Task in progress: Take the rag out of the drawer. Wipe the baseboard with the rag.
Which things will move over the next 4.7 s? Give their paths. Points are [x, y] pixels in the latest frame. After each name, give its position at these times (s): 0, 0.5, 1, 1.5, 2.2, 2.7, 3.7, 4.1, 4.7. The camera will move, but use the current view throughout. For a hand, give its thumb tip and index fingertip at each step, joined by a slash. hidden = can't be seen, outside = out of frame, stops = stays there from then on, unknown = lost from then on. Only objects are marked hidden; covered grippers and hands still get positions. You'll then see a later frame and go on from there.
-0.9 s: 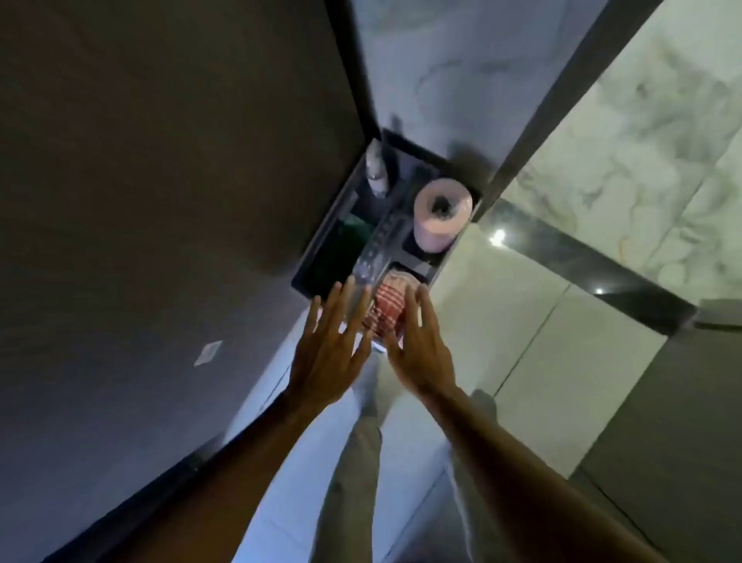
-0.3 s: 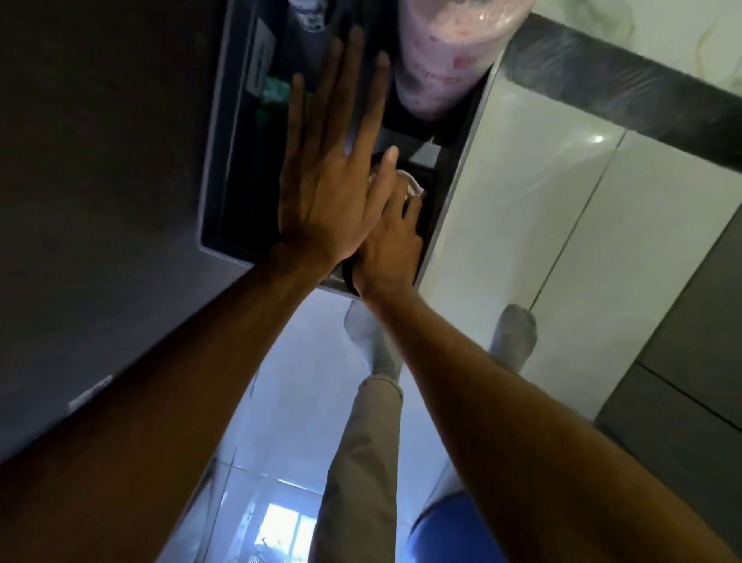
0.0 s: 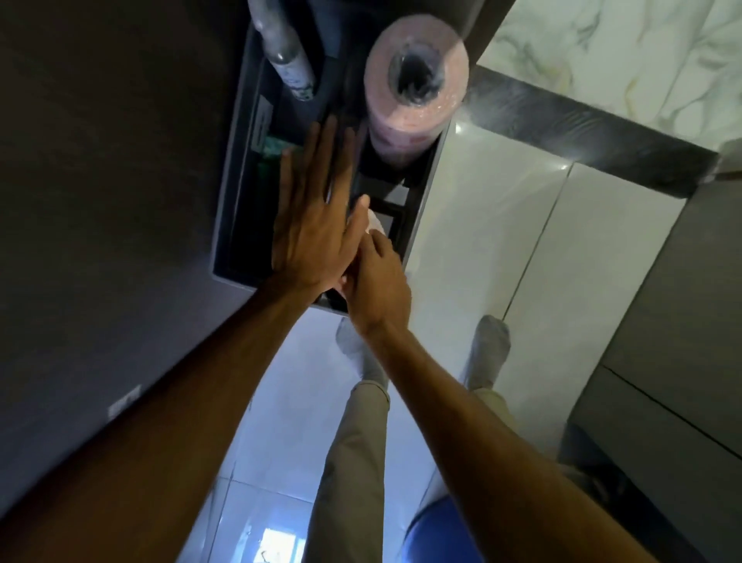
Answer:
red and white striped rag: [371, 229] [624, 169] [631, 111] [542, 134] [502, 83] [509, 92] [591, 139] [665, 148] [677, 181]
left hand: [371, 194]/[346, 126] [507, 260]/[524, 192] [576, 168]/[554, 137] [491, 173]/[481, 148] [474, 168]/[460, 144] [478, 167]/[463, 146] [533, 190]/[539, 159] [555, 193]/[565, 163] [553, 194]/[564, 163]
right hand: [337, 255]/[358, 220] [626, 175]/[634, 143] [622, 117]/[635, 96] [527, 148]/[540, 125] [491, 105]/[499, 71] [495, 117]/[506, 87] [579, 156]/[596, 133] [650, 150]/[679, 131] [661, 183]/[695, 175]

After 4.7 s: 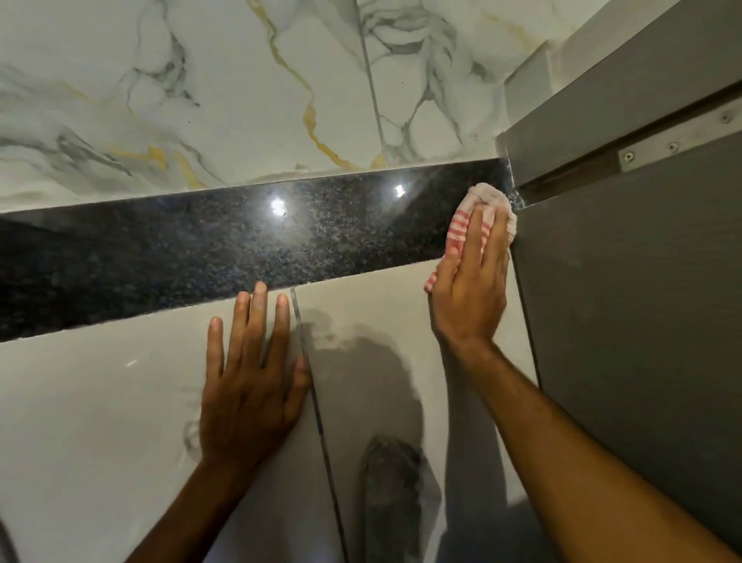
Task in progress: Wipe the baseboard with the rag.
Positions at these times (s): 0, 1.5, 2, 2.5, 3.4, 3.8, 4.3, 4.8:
red and white striped rag: [473, 230] [137, 210] outside outside [96, 209] [288, 186] [424, 170] outside
left hand: [294, 355]/[274, 296] [116, 418]/[67, 379] [101, 441]/[48, 410] [99, 446]/[32, 424] [105, 440]/[34, 410] [218, 393]/[178, 347] [263, 381]/[234, 327] outside
right hand: [453, 243]/[490, 208] [111, 260]/[114, 177] outside outside [94, 258]/[82, 185] [269, 218]/[296, 166] [392, 188]/[434, 149] unknown

